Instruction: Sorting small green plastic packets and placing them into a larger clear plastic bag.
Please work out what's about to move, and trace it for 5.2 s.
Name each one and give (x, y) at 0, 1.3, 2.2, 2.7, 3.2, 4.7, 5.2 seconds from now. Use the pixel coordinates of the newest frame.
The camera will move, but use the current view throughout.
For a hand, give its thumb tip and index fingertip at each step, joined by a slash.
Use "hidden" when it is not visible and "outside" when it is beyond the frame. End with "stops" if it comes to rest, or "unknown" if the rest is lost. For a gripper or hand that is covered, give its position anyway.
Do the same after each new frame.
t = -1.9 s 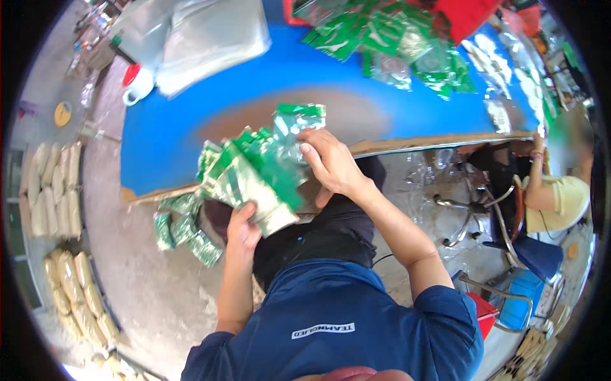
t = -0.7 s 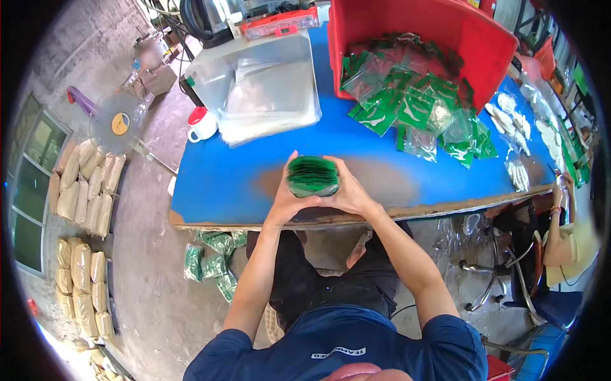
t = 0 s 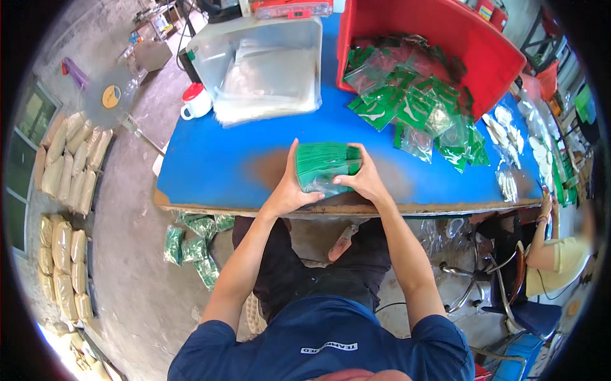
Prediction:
thick stack of green packets: (327, 168) (319, 189) (393, 168) (391, 166) (388, 169) stops
left hand: (322, 193)/(297, 140) (282, 170)/(293, 159) (439, 276)/(444, 300) (412, 319)/(424, 327) (383, 343)/(408, 342) (343, 148)/(346, 155) (393, 297)/(423, 280)
right hand: (330, 181)/(341, 148) (312, 208)/(313, 169) (415, 161)/(399, 152) (414, 159)/(397, 150) (413, 160)/(397, 152) (414, 170)/(395, 162) (419, 166)/(400, 157)

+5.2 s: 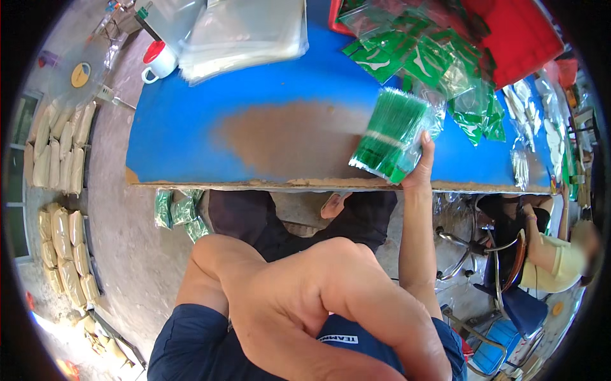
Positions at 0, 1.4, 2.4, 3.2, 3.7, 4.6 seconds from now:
thick stack of green packets: (391, 135) (390, 142) (385, 129) (400, 130) (412, 141) (383, 140)
large clear plastic bag: hidden (252, 32) (289, 111) (313, 109) (331, 114) (387, 119)
left hand: outside (234, 31)/(231, 37) (298, 110)/(288, 99) (314, 114)/(311, 114) (335, 121)/(334, 119) (375, 140)/(372, 136)
right hand: (427, 132)/(404, 117) (419, 137)/(399, 125) (413, 123)/(394, 112) (412, 117)/(402, 110) (421, 121)/(412, 118) (380, 122)/(369, 118)

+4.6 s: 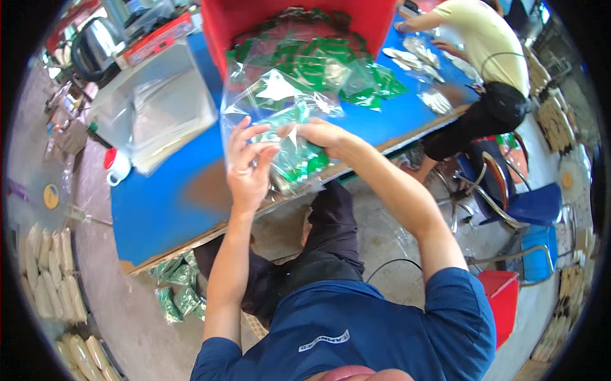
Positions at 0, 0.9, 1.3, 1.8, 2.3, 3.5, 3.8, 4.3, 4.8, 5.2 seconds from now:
thick stack of green packets: (294, 148) (252, 151) (251, 166) (250, 180) (273, 192) (266, 172) (267, 188) (264, 189) (247, 181) (232, 187)
large clear plastic bag: (279, 129) (253, 146) (249, 173) (260, 181) (297, 177) (294, 163) (292, 177) (284, 189) (278, 183) (264, 197)
left hand: (278, 147)/(275, 145) (305, 188)/(299, 184) (276, 113)/(268, 100) (279, 118)/(274, 116) (321, 100)/(322, 96) (215, 169)/(225, 164) (209, 179)/(235, 165) (213, 190)/(238, 179) (230, 192)/(234, 183) (208, 205)/(215, 199)
right hand: (282, 135)/(278, 138) (250, 151)/(248, 143) (239, 162)/(236, 146) (237, 180)/(239, 161) (253, 192)/(250, 174) (257, 155)/(255, 157) (255, 168)/(250, 168) (263, 141)/(249, 166) (283, 146)/(244, 160) (254, 165)/(238, 181)

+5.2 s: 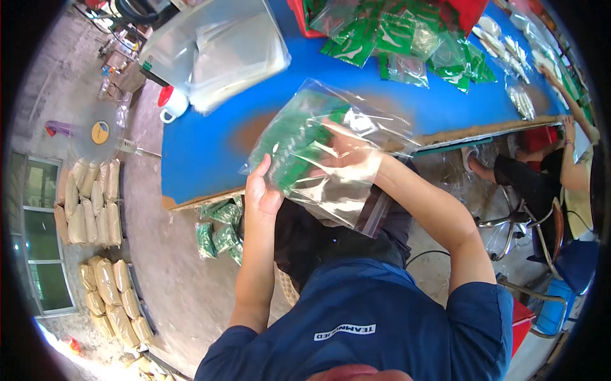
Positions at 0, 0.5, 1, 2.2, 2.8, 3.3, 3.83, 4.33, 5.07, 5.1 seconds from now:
thick stack of green packets: (298, 138) (291, 132) (298, 131) (293, 136) (226, 138) (219, 142) stops
large clear plastic bag: (329, 154) (317, 145) (313, 163) (303, 171) (241, 167) (231, 163) stops
fanned bunch of green packets: hidden hidden hidden hidden (376, 131) (373, 129) (317, 176) (326, 169) (317, 177) (319, 176)
small green packet: hidden hidden hidden hidden hidden hidden hidden (339, 88) (327, 117) (321, 124)
left hand: (268, 153)/(277, 147) (251, 152)/(261, 143) (295, 130)/(292, 113) (299, 148)/(278, 120) (228, 151)/(213, 129) (315, 196)/(327, 217) (324, 188)/(321, 180) (328, 184)/(322, 170) (314, 186)/(312, 176) (314, 187)/(313, 177)
right hand: (326, 120)/(305, 133) (309, 114)/(285, 129) (304, 165)/(294, 161) (358, 58)/(361, 24) (360, 82)/(375, 53) (382, 150)/(379, 117) (345, 154)/(341, 118) (337, 120)/(337, 133) (329, 128)/(337, 128) (330, 136)/(337, 140)

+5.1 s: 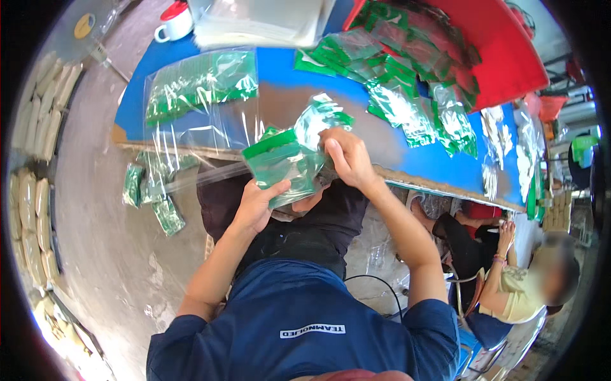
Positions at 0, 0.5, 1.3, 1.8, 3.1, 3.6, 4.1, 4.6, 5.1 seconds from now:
fanned bunch of green packets: (284, 166) (269, 175) (302, 182) (304, 188) (292, 161) (280, 161) (288, 166) (280, 164) (268, 166)
small green packet: (316, 60) (314, 93) hidden hidden hidden hidden hidden hidden hidden
small green packet: hidden hidden hidden hidden hidden hidden (401, 85) (329, 121) hidden
small green packet: hidden hidden hidden hidden hidden hidden hidden (390, 73) (316, 111)
left hand: (285, 178)/(284, 166) (279, 194)/(274, 174) (287, 204)/(284, 183) (287, 204)/(289, 186) (299, 188)/(299, 169) (287, 188)/(296, 172) (288, 195)/(287, 171) (283, 191)/(284, 169) (272, 192)/(276, 171)
right hand: (326, 136)/(327, 142) (305, 154)/(307, 110) (312, 101)/(328, 75) (318, 123)/(311, 131) (367, 103)/(382, 84) (337, 162)/(335, 166) (331, 174)/(337, 167) (335, 149)/(334, 133) (317, 142)/(319, 123)

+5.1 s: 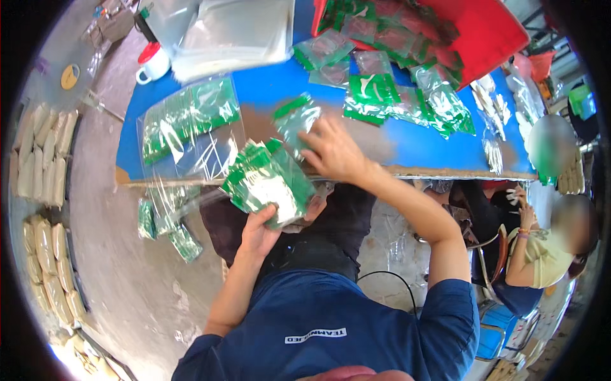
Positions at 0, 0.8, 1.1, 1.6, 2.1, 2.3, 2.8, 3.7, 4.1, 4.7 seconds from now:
fanned bunch of green packets: (267, 181) (279, 175) (278, 190) (275, 187) (284, 184) (277, 192) (275, 187) (278, 176) (284, 181) (266, 178)
small green packet: (372, 90) (380, 89) (319, 139) (320, 152) hidden hidden hidden hidden hidden hidden
small green packet: (372, 64) (372, 64) (372, 64) (372, 64) (374, 64) (354, 69) (385, 81) (385, 81) (384, 83) (318, 120)
small green packet: hidden (412, 105) (412, 105) (412, 105) (412, 105) (412, 105) (412, 105) (367, 117) hidden hidden
left hand: (271, 206)/(273, 185) (280, 204)/(276, 183) (279, 218)/(279, 194) (266, 216)/(286, 189) (274, 214)/(276, 184) (270, 221)/(272, 192) (271, 215)/(274, 189) (275, 210)/(278, 187) (277, 215)/(282, 190) (262, 212)/(268, 187)
right hand: (306, 151)/(305, 132) (332, 103)/(345, 87) (322, 191)/(314, 164) (328, 170)/(332, 163) (362, 70)/(379, 66) (337, 84)/(347, 71) (349, 147)/(343, 132) (340, 143)/(353, 132) (358, 110)/(368, 98) (320, 128)/(322, 128)

